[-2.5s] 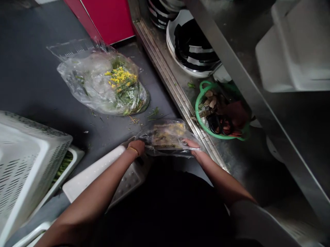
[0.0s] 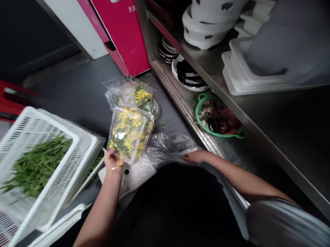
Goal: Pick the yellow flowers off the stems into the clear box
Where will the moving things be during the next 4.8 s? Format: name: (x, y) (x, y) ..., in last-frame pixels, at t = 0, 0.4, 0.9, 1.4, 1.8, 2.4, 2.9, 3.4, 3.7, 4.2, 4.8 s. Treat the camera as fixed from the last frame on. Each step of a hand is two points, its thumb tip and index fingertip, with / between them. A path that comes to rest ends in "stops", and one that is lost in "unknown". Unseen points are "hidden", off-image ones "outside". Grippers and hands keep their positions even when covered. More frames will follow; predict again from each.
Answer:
clear clamshell box of yellow flowers: (130, 134) (122, 157) (124, 181) (127, 180) (132, 179) (129, 181) (127, 189) (123, 186) (130, 183) (125, 192) (124, 191)
small clear plastic bag: (170, 148) (169, 152) (158, 162) (159, 162) (160, 162) (156, 155) (160, 158) (174, 159) (180, 149) (167, 160) (167, 160)
left hand: (115, 148)/(114, 140) (103, 179)/(102, 169) (115, 201)/(113, 201) (122, 202)/(114, 198) (130, 204)/(125, 202) (109, 188)/(104, 186) (104, 201)/(108, 203) (100, 197)/(104, 198) (110, 201)/(114, 201) (110, 209)/(108, 211) (94, 207)/(102, 195)
right hand: (182, 158)/(185, 160) (181, 139)/(180, 144) (167, 180)/(159, 159) unknown

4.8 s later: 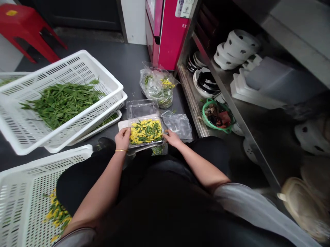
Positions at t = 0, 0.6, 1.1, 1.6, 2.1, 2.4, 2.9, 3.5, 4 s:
handful of yellow flowers: hidden hidden (154, 151) (151, 157) (144, 156) (143, 151) (142, 147) (141, 146) (148, 152)
left hand: (128, 128)/(129, 128) (139, 131)/(140, 131) (154, 151)/(152, 152) (154, 152)/(153, 154) (147, 149)/(148, 148) (148, 144)/(148, 145) (146, 141)/(145, 142) (147, 140)/(146, 140) (152, 145)/(151, 147)
right hand: (164, 134)/(165, 131) (158, 131)/(161, 133) (149, 145)/(151, 147) (154, 151)/(150, 150) (155, 137)/(155, 136) (155, 136)/(156, 134) (157, 127)/(157, 128) (160, 128)/(161, 129) (153, 144)/(150, 143)

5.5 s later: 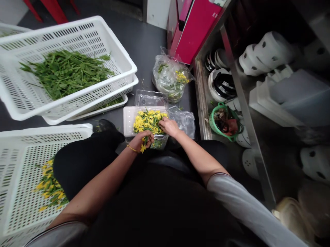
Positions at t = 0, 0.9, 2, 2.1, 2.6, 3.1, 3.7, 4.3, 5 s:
handful of yellow flowers: (145, 143) (144, 142) (142, 139) (143, 138) (142, 133) (146, 136) (145, 136) (144, 131) (145, 134)
broad green leaf: hidden hidden (160, 113) (157, 113) (142, 116) (142, 116) (142, 116) (142, 116) (159, 121)
left hand: (152, 133)/(153, 137) (150, 133)/(149, 133) (152, 128)/(149, 120) (154, 127)/(150, 118) (149, 118)/(149, 121) (155, 124)/(154, 125) (156, 125)/(151, 127) (149, 122)/(152, 122) (152, 125)/(155, 125)
right hand: (160, 125)/(160, 125) (166, 135)/(164, 133) (164, 112)/(167, 114) (161, 112)/(164, 114) (158, 119)/(160, 123) (154, 134)/(155, 135) (155, 124)/(158, 125) (156, 124)/(159, 124) (164, 123)/(163, 126)

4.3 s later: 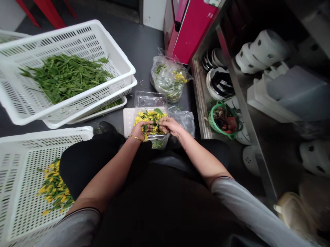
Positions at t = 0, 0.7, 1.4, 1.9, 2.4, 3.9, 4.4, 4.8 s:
handful of yellow flowers: (145, 132) (146, 134) (147, 136) (147, 131) (145, 130) (143, 143) (148, 138) (150, 140)
broad green leaf: (158, 112) (159, 120) hidden hidden hidden hidden hidden hidden
left hand: (150, 123)/(153, 122) (153, 125)/(156, 126) (155, 126)/(154, 126) (148, 121)/(151, 122) (143, 118)/(146, 122) (147, 134)/(148, 137) (155, 126)/(153, 127) (156, 130)/(155, 129)
right hand: (157, 124)/(160, 124) (164, 123)/(164, 126) (165, 126)/(165, 127) (167, 122)/(165, 117) (151, 131)/(151, 125) (162, 138)/(166, 140) (164, 123)/(164, 124) (163, 123)/(162, 123)

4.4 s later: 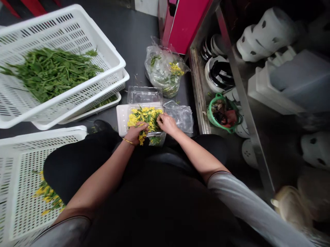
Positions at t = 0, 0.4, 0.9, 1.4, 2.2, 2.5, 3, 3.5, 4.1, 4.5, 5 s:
handful of yellow flowers: (142, 137) (144, 139) (143, 139) (142, 138) (153, 140) (141, 139) (144, 140) (146, 142) (146, 147) (142, 141) (144, 141)
left hand: (148, 124)/(146, 125) (150, 128)/(149, 128) (151, 128)/(149, 128) (147, 126)/(144, 129) (158, 141)/(157, 139) (148, 130)/(149, 133) (151, 128)/(151, 130) (156, 135)/(155, 135) (155, 139)/(154, 146) (145, 131)/(148, 132) (150, 128)/(147, 130)
right hand: (159, 121)/(159, 121) (158, 120)/(157, 120) (157, 123)/(156, 123) (160, 122)/(162, 122) (156, 133)/(161, 136) (157, 128)/(161, 129) (157, 117)/(160, 118) (156, 129)/(158, 129) (156, 137)/(158, 139) (152, 119)/(154, 123) (151, 132)/(153, 131)

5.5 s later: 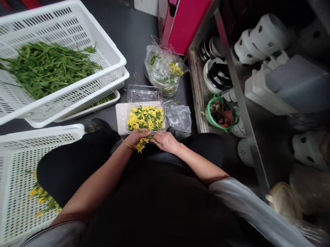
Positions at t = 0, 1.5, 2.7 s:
handful of yellow flowers: (142, 142) (148, 145) (134, 137)
left hand: (153, 133)/(149, 137) (157, 144)/(157, 142) (141, 124)/(138, 128)
right hand: (151, 141)/(154, 142) (158, 135)/(161, 142) (147, 128)/(149, 128)

